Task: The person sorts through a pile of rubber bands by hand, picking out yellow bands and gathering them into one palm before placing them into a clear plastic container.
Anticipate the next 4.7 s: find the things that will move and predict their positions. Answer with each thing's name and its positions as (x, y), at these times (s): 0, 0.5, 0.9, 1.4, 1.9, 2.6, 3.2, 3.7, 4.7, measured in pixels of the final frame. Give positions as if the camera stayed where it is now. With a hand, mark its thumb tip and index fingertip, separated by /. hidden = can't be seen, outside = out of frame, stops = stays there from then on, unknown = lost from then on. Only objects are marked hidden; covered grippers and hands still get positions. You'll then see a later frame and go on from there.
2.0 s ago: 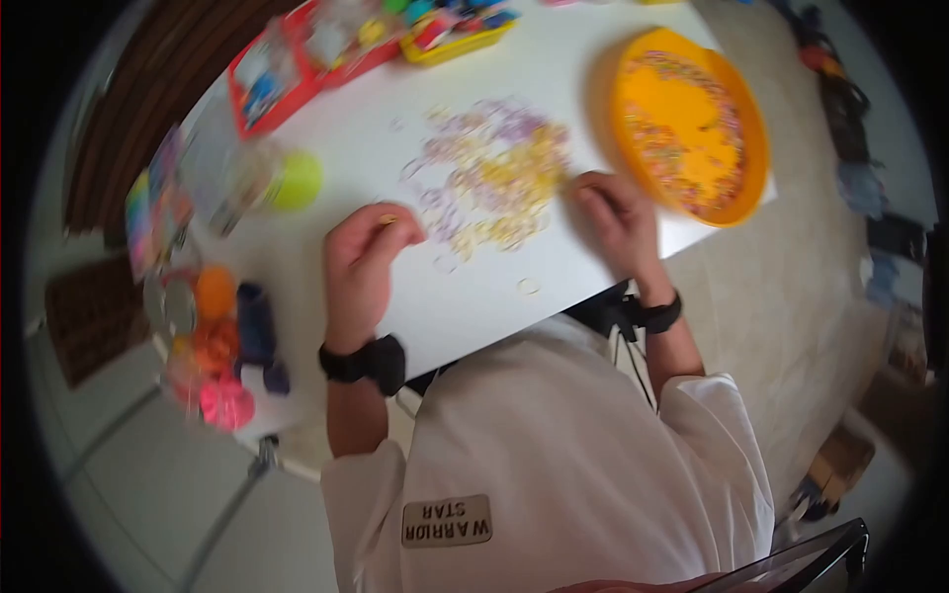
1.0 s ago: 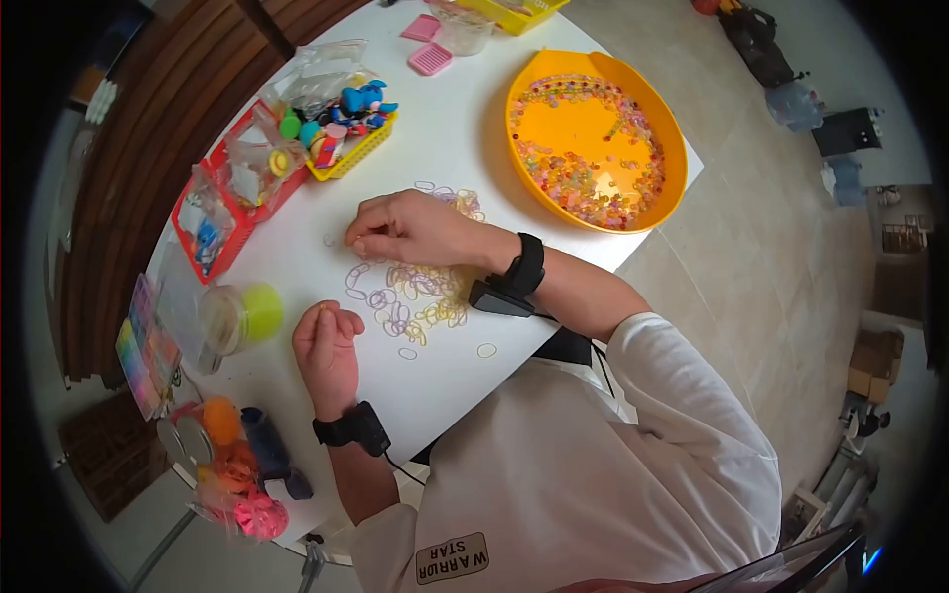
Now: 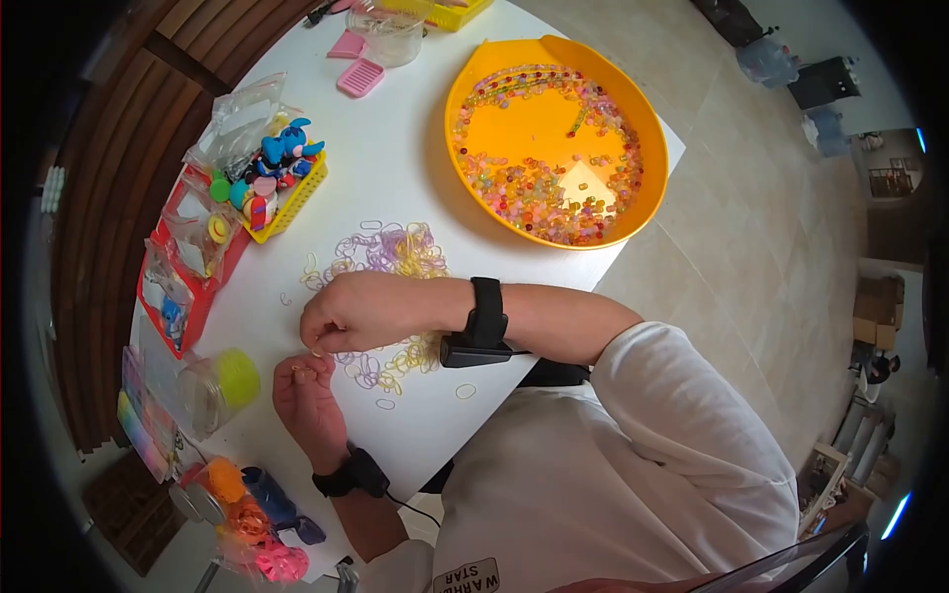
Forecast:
bunch of yellow rubber bands: (303, 373) (309, 369) (327, 364) (331, 363) (335, 360) (332, 355) (331, 359) stops
left hand: (298, 369)/(305, 364) (307, 373)/(315, 364) (325, 372)/(327, 372) (333, 369)/(330, 365) (343, 372)/(338, 367) (327, 369)/(326, 365) (319, 376)/(320, 372) (317, 384)/(318, 379) (334, 376)/(330, 372)
right hand: (327, 351)/(326, 348) (333, 375)/(326, 370) (334, 369)/(318, 366) (333, 368)/(318, 367) (340, 360)/(322, 366) (341, 351)/(334, 352) (347, 353)/(340, 354) (351, 346)/(344, 343) (344, 364)/(335, 358)

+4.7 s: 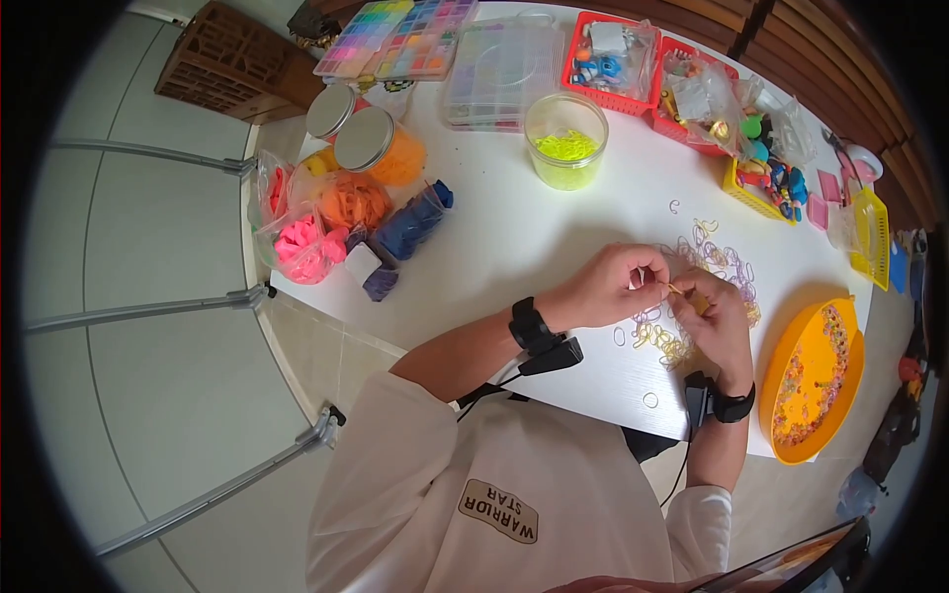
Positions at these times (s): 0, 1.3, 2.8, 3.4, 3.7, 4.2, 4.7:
bunch of yellow rubber bands: (672, 288) (668, 289) (642, 279) (641, 283) (640, 279) hidden hidden
left hand: (661, 293)/(662, 288) (662, 300)/(666, 283) (637, 213)/(676, 268) (643, 221)/(682, 272) (637, 216)/(678, 266) (634, 219)/(642, 268) (640, 225)/(647, 270)
right hand: (675, 301)/(675, 290) (677, 305)/(675, 294) (686, 297)/(686, 289) (687, 297)/(682, 287) (702, 286)/(697, 270) (736, 269)/(737, 256) (716, 275)/(723, 252)

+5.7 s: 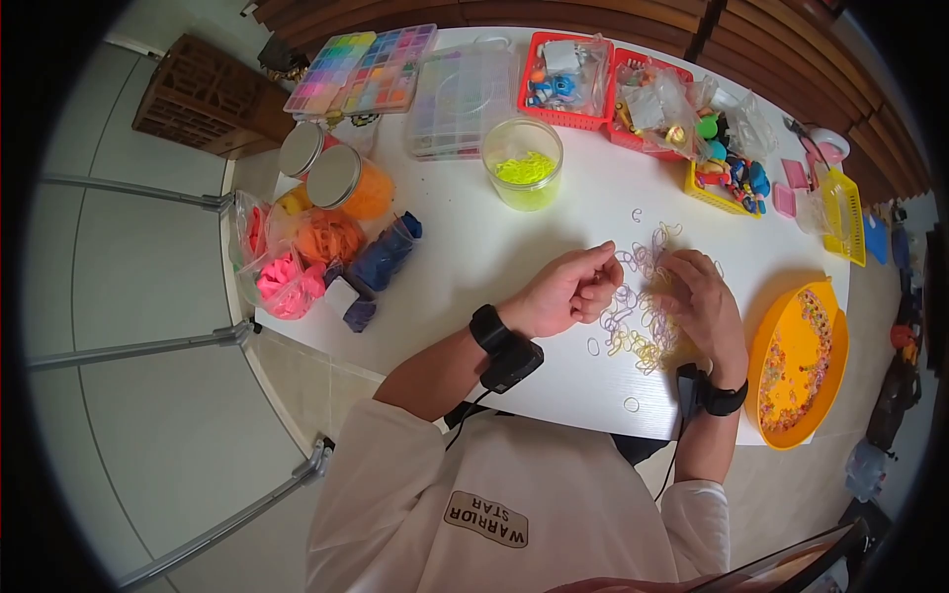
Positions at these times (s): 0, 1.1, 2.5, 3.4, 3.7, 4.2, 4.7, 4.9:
bunch of yellow rubber bands: hidden hidden (611, 272) (632, 289) (614, 292) (609, 305) (605, 296) (603, 292)
yellow rubber band: hidden (669, 278) (658, 291) (638, 293) (638, 301) (633, 310) hidden hidden
left hand: (604, 245)/(612, 282) (605, 244)/(609, 283) (611, 274)/(638, 250) (626, 287)/(636, 287) (609, 276)/(612, 289) (615, 272)/(634, 287) (613, 261)/(592, 299) (603, 250)/(601, 284)
right hand: (661, 299)/(671, 264) (675, 293)/(675, 281) (661, 292)/(660, 275) (640, 309)/(635, 300) (639, 314)/(631, 302) (640, 320)/(632, 297) (699, 252)/(697, 233) (681, 235)/(679, 221)

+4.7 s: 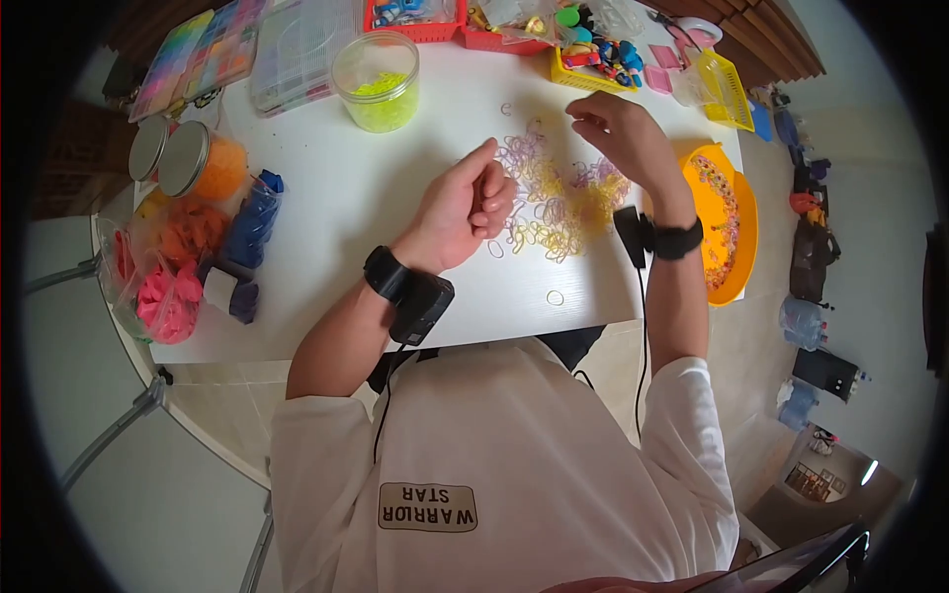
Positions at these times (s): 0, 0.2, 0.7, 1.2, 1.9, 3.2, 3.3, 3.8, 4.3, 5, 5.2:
bunch of yellow rubber bands: (494, 189) (491, 185) (483, 178) (481, 192) hidden hidden hidden (472, 183) (481, 189) hidden hidden
left hand: (493, 148)/(481, 191) (480, 141)/(487, 174) (474, 141)/(510, 152) (484, 146)/(514, 163) (473, 132)/(468, 175) (460, 120)/(443, 175) (459, 118)/(442, 173) (473, 133)/(486, 169) (490, 148)/(496, 180) (470, 126)/(460, 175) (474, 128)/(466, 175)
right hand: (582, 127)/(575, 110) (557, 118)/(552, 106) (568, 137)/(567, 131) (539, 153)/(523, 144) (562, 127)/(557, 118) (564, 154)/(557, 145) (564, 158)/(561, 153) (574, 153)/(574, 149) (550, 181)/(543, 169) (602, 206)/(598, 197) (605, 201)/(598, 192)

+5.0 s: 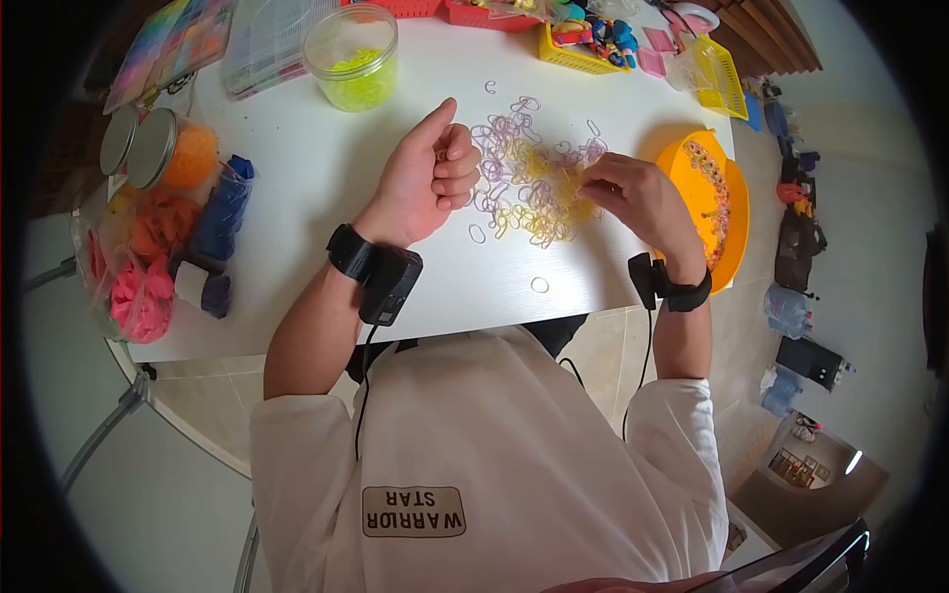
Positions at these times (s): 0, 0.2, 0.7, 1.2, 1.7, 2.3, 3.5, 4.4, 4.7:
bunch of yellow rubber bands: hidden hidden hidden (479, 186) (485, 206) (482, 203) hidden hidden (461, 176)
yellow rubber band: hidden (589, 183) (581, 172) (543, 186) (509, 199) hidden hidden hidden hidden
left hand: (452, 104)/(440, 155) (455, 105)/(446, 155) (457, 107)/(452, 156) (500, 148)/(504, 187) (510, 174)/(518, 202) (490, 133)/(526, 186) (444, 97)/(422, 156) (438, 96)/(426, 150) (464, 111)/(483, 154)
right hand: (591, 190)/(588, 180) (595, 185)/(588, 175) (595, 174)/(586, 164) (548, 185)/(543, 172) (519, 193)/(506, 178) (511, 212)/(509, 195) (591, 141)/(587, 129) (571, 171)/(566, 162) (563, 171)/(556, 162)

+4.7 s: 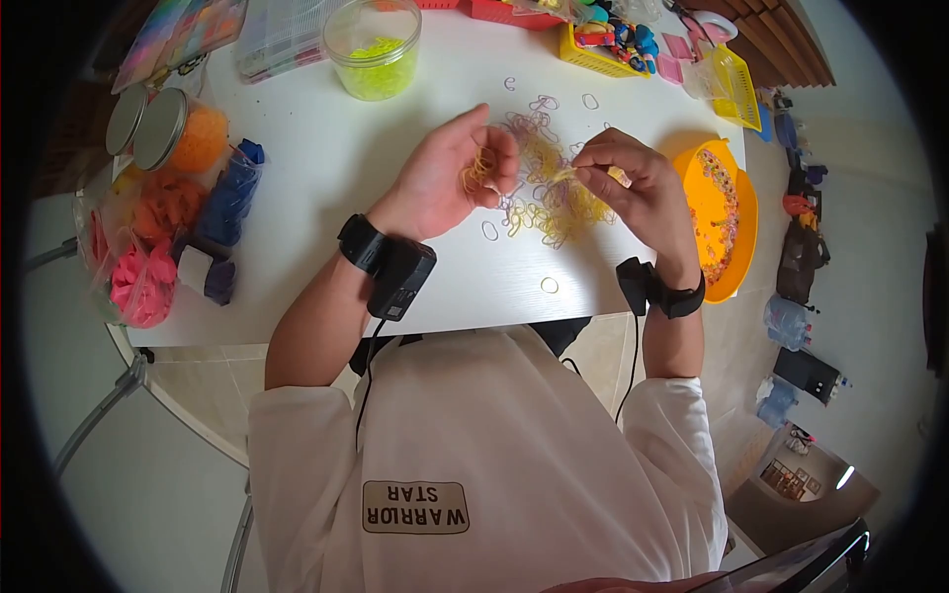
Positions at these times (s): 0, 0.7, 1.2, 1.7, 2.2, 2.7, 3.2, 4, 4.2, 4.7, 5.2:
bunch of yellow rubber bands: (479, 172) hidden hidden (493, 184) (475, 177) (457, 170) (493, 189) (494, 187) (495, 187) (495, 186) hidden
left hand: (485, 106)/(503, 151) (463, 90)/(437, 148) (467, 91)/(447, 150) (504, 122)/(526, 171) (480, 106)/(459, 158) (476, 102)/(458, 156) (503, 123)/(532, 171) (457, 84)/(441, 147) (457, 86)/(444, 148) (496, 123)/(530, 163) (478, 106)/(461, 162)
right hand: (583, 173)/(575, 164) (598, 161)/(595, 155) (589, 179)/(581, 169) (579, 181)/(564, 164) (542, 209)/(533, 193) (536, 210)/(529, 201) (556, 190)/(534, 166) (538, 219)/(540, 211) (543, 216)/(541, 206) (548, 179)/(528, 159) (555, 193)/(545, 171)

